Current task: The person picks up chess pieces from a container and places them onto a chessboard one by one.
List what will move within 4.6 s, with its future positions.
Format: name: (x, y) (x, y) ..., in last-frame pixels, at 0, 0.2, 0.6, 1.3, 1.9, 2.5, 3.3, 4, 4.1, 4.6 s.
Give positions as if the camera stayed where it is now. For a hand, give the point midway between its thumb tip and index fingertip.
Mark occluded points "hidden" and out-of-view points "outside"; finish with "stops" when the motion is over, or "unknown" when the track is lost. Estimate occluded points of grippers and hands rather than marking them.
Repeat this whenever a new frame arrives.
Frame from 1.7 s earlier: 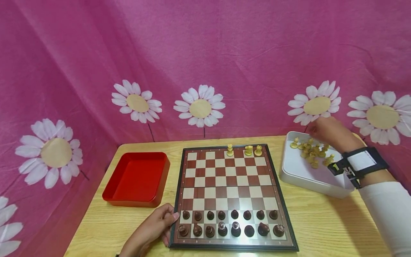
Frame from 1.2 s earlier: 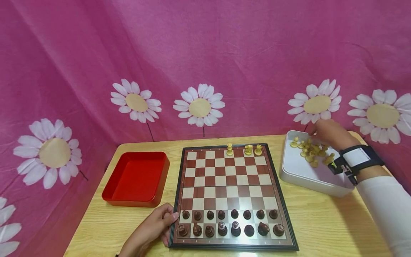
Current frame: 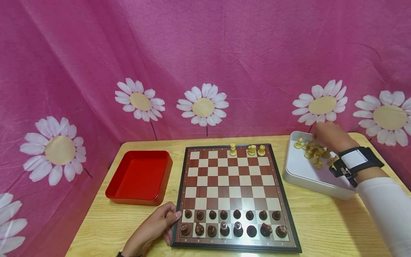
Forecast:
white chess bishop: (313, 143) (313, 141) (309, 133) (279, 133) (259, 137) (242, 147) (242, 151) stops
right hand: (312, 140) (314, 136) (308, 128) (284, 130) (260, 134) (243, 143) (242, 146) (249, 141) (255, 139) (291, 136)

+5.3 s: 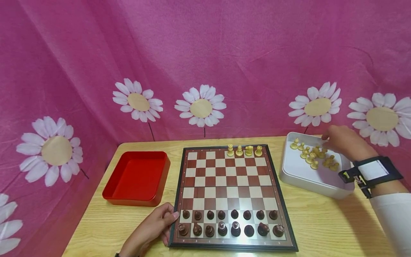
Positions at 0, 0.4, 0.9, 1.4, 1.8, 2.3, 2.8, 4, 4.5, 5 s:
tall white chess queen: (322, 153) (322, 153) (322, 153) (323, 152) (321, 146) (305, 142) (282, 139) (226, 142) (220, 147) (220, 151)
right hand: (320, 144) (322, 149) (323, 149) (321, 144) (317, 139) (303, 135) (282, 134) (227, 139) (220, 143) (220, 146)

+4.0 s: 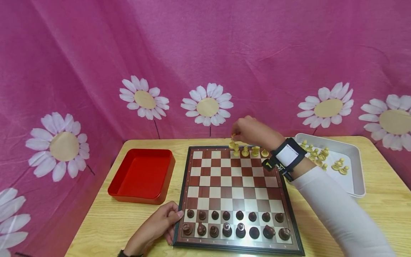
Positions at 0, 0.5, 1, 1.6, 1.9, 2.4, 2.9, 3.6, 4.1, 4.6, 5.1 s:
tall white chess queen: (232, 143) (226, 148) (226, 151) stops
white chess bishop: (304, 144) (304, 144) (304, 144) (304, 144) (304, 144) (304, 144) (304, 144) (304, 144) (302, 147) (301, 139) (271, 138)
right hand: (233, 139) (226, 143) (226, 146) (225, 146) (228, 144) (258, 136) (299, 134) (301, 142) (303, 142) (301, 134) (274, 133)

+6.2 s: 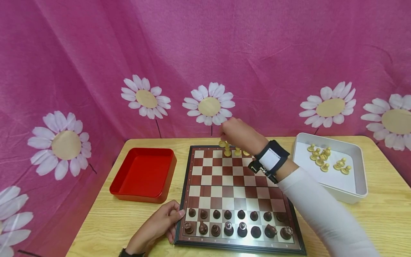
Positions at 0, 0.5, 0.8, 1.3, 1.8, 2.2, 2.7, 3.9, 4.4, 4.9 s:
white chess bishop: (222, 143) (216, 149) stops
right hand: (224, 138) (217, 145) (216, 147) (216, 147) (223, 146) (257, 139) (302, 138) (324, 155) (326, 150) (324, 141)

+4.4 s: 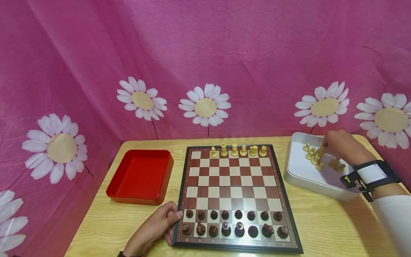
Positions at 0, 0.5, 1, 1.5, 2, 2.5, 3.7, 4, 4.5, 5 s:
white chess knight: (322, 150) (319, 144) (302, 143) (263, 143) (226, 145) (204, 146) (204, 153) stops
right hand: (321, 149) (318, 140) (301, 139) (265, 141) (229, 144) (206, 145) (206, 149) (212, 148) (257, 139) (299, 145)

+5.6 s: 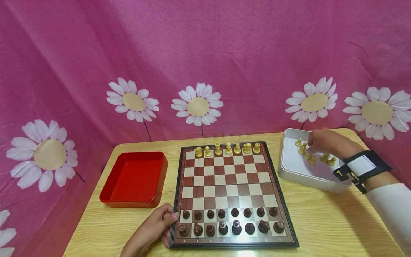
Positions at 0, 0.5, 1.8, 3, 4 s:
white chess rook: (308, 155) (308, 154) (273, 148) (209, 155) (186, 153)
right hand: (305, 150) (305, 152) (272, 146) (211, 152) (186, 150)

